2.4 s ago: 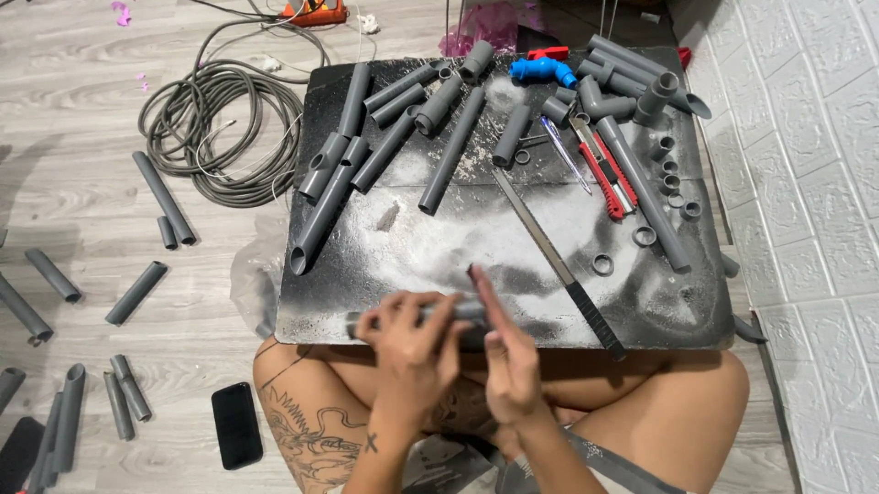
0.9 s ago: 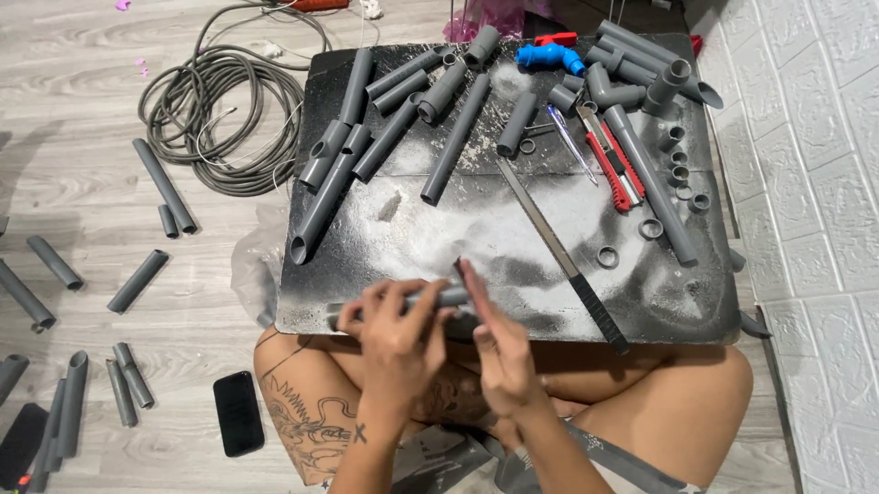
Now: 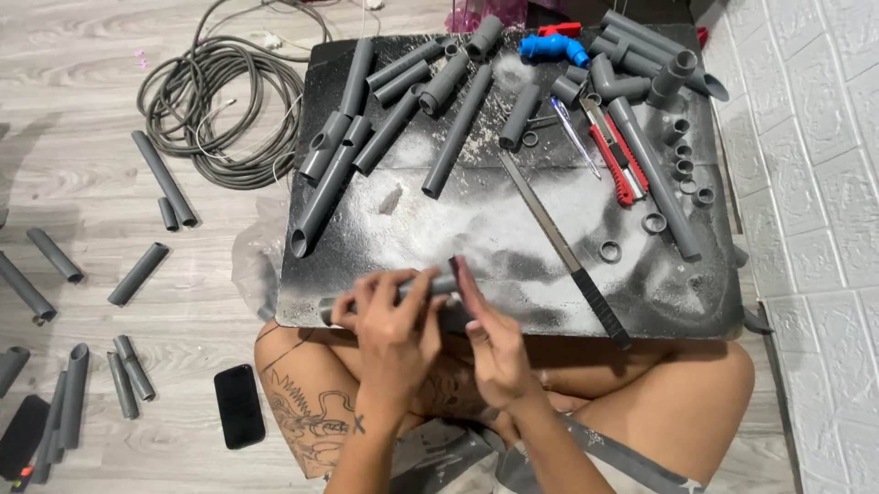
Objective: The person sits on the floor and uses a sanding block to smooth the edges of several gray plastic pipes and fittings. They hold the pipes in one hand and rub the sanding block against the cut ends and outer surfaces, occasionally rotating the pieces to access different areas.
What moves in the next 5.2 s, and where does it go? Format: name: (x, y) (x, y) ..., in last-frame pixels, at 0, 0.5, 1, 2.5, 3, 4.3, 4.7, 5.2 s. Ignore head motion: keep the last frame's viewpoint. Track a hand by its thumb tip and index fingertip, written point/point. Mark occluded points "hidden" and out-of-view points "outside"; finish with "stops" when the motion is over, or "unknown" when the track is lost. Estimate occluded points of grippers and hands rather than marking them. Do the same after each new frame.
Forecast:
gray plastic pipe with a flared, darkened end: (393, 298) (400, 298) (397, 296) (399, 286) (416, 290) (437, 279) stops
maroon sanding block: (466, 285) (470, 276) (469, 278) (560, 280) (561, 286) (517, 278) (517, 272) (505, 263)
left hand: (437, 292)/(435, 268) (449, 294)/(447, 275) (441, 293)/(444, 272) (478, 295)/(478, 250) (484, 291)/(479, 249) (471, 289)/(487, 251) (480, 282)/(488, 249) (483, 278)/(493, 262)
right hand: (466, 315)/(456, 269) (471, 308)/(459, 255) (474, 329)/(458, 261) (563, 296)/(558, 254) (562, 309)/(564, 274) (514, 306)/(511, 260) (513, 293)/(511, 255) (514, 279)/(500, 252)

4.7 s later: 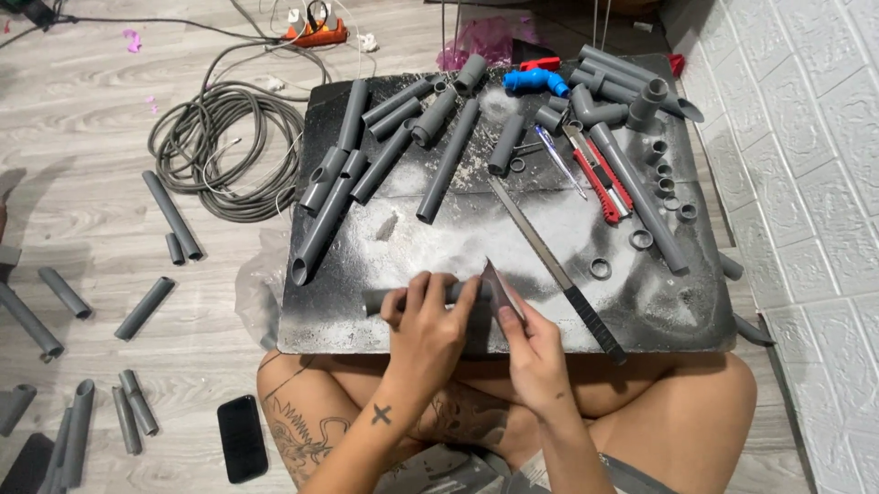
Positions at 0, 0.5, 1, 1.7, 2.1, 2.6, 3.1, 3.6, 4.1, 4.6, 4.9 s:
gray plastic pipe with a flared, darkened end: (426, 296) (423, 299) (410, 281) (457, 313) (456, 314) (462, 343) (479, 363) (488, 369) (538, 309) (538, 313) (536, 323)
maroon sanding block: (501, 294) (490, 285) (486, 290) hidden hidden hidden (456, 303) (456, 303) (472, 307) (489, 315) (494, 321)
left hand: (467, 305)/(473, 272) (469, 301)/(478, 284) (451, 289)/(459, 269) (472, 327)/(442, 292) (491, 310)/(438, 267) (493, 324)/(430, 268) (503, 331)/(458, 283) (499, 333)/(483, 303) (461, 336)/(471, 313) (498, 357)/(496, 325) (496, 344)/(498, 297)
right hand: (499, 314)/(496, 277) (500, 301)/(486, 275) (494, 299)/(478, 277) (475, 321)/(464, 277) (469, 377)/(486, 306) (482, 356)/(493, 320) (502, 345)/(495, 313) (488, 324)/(483, 318) (503, 328)/(509, 308) (507, 328)/(511, 314) (507, 335)/(506, 306)

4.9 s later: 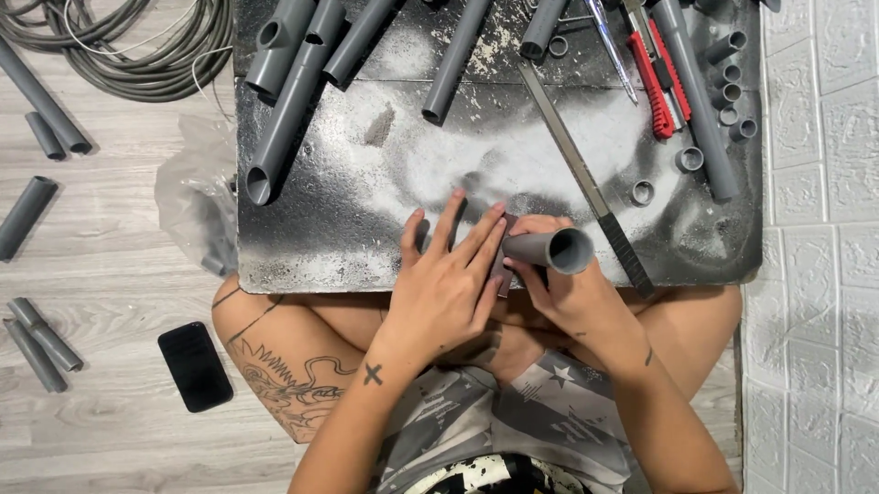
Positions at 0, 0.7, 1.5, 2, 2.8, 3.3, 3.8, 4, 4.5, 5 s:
gray plastic pipe with a flared, darkened end: (547, 250) (548, 241) (543, 233) (543, 251) (536, 247) (524, 217) (531, 264) (531, 230) (528, 237) (533, 262)
maroon sanding block: (503, 254) (499, 242) (498, 242) (501, 231) (502, 233) (500, 247) (500, 233) stops
left hand: (498, 275)/(503, 218) (495, 267)/(492, 207) stops
right hand: (509, 261)/(512, 228) (505, 249)/(512, 221) (501, 240)/(512, 217) (507, 260)/(508, 227) (504, 255)/(512, 221) (501, 233)/(505, 204) (504, 263)/(511, 235) (497, 238)/(511, 209) (504, 244)/(504, 223) (512, 271)/(513, 234)

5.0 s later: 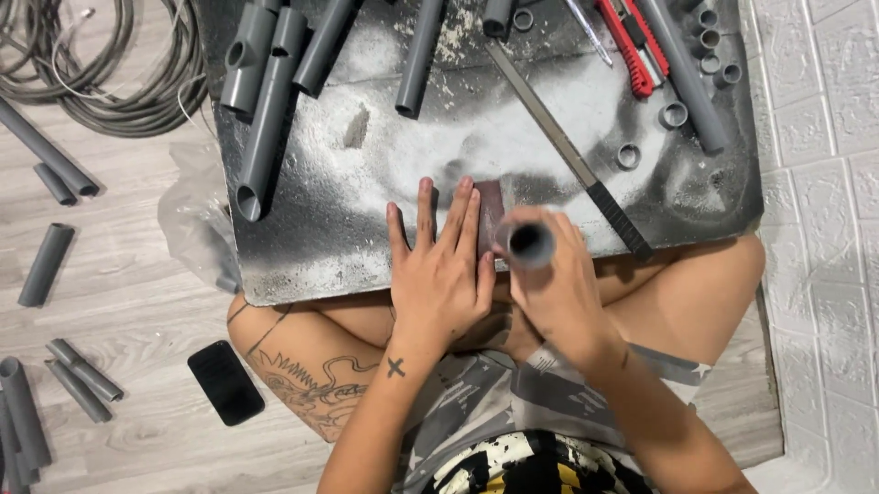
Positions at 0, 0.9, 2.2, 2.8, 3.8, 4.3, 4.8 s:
gray plastic pipe with a flared, darkened end: (523, 242) (522, 219) (524, 236) (573, 190) (659, 310) hidden hidden
left hand: (489, 256)/(473, 190) (489, 257)/(473, 189) (485, 253)/(472, 187) (491, 251)/(477, 184) (646, 404)/(675, 336) unknown
right hand: (503, 253)/(500, 216) (491, 230)/(498, 207) (493, 237)/(501, 215) (501, 212)/(526, 184) (609, 348)/(570, 244) (486, 229)/(465, 145) (484, 291)/(475, 290)

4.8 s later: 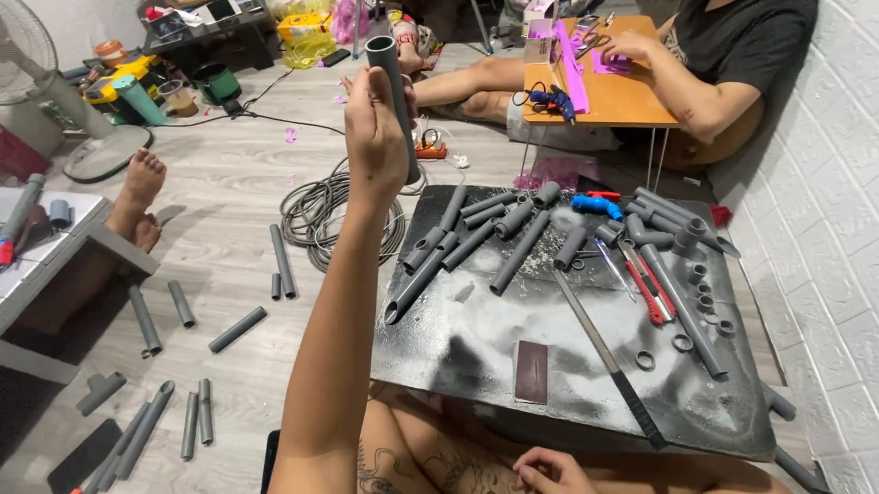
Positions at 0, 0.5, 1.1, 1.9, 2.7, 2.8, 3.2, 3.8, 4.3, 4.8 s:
gray plastic pipe with a flared, darkened end: (394, 110) (395, 129) (512, 263) (613, 296) stops
maroon sanding block: (532, 372) (532, 372) (532, 372) (532, 372) (524, 363) (517, 357) (531, 360) (542, 344) (537, 351) (603, 408)
small gray plastic ring: (644, 361) (644, 361) (644, 361) (657, 367) (667, 396) (684, 389) (684, 379) stops
left hand: (376, 72)/(410, 80) (375, 94)/(405, 82) (514, 268)/(514, 232) (604, 307)/(586, 316) (537, 394)/(524, 331) (530, 384)/(517, 326) (549, 378)/(528, 327) (461, 311)/(471, 341) (449, 330)/(466, 319) (582, 415)/(582, 412)
right hand: (524, 473)/(516, 471) (516, 483)/(510, 479) (568, 493)/(560, 490) (647, 374)/(649, 350) (659, 393)/(659, 378) (675, 390)/(681, 374) (581, 396)/(584, 377) (553, 340)/(547, 346) (549, 346)/(541, 349) (628, 401)/(614, 397)

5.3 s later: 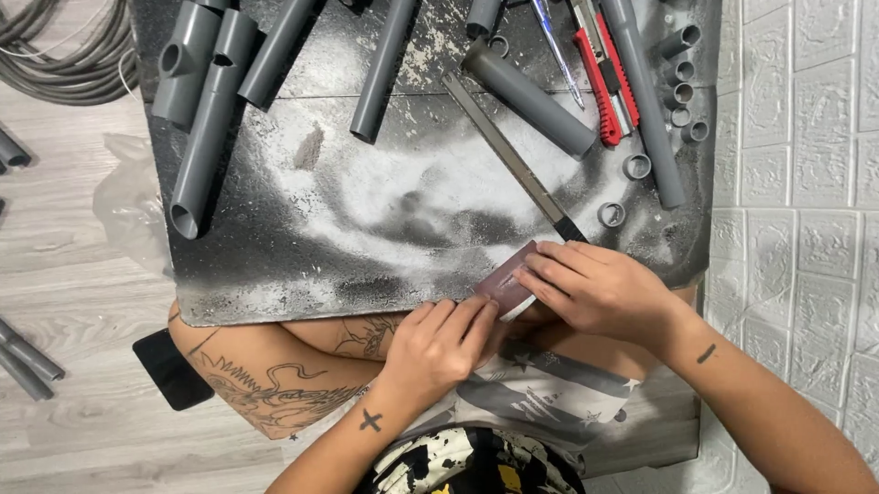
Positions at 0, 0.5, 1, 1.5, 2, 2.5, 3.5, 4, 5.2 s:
maroon sanding block: (510, 281) (502, 263) (472, 242) (429, 217) (371, 202) (316, 187) (308, 181) (310, 185) (348, 182)
left hand: (489, 309)/(495, 305) (481, 289)/(485, 286) (456, 275)/(465, 268) (416, 251)/(426, 249) (365, 236)/(371, 239) (308, 215)/(310, 221) (294, 200)/(291, 205) (303, 204)/(297, 209) (350, 227)/(354, 225)
right hand: (531, 281)/(520, 268) (522, 257)/(510, 248) (497, 238)/(484, 229) (449, 210)/(442, 203) (394, 191)/(390, 187) (351, 183)/(343, 178) (344, 195)/(342, 167) (350, 187)/(340, 169) (360, 167)/(364, 165)

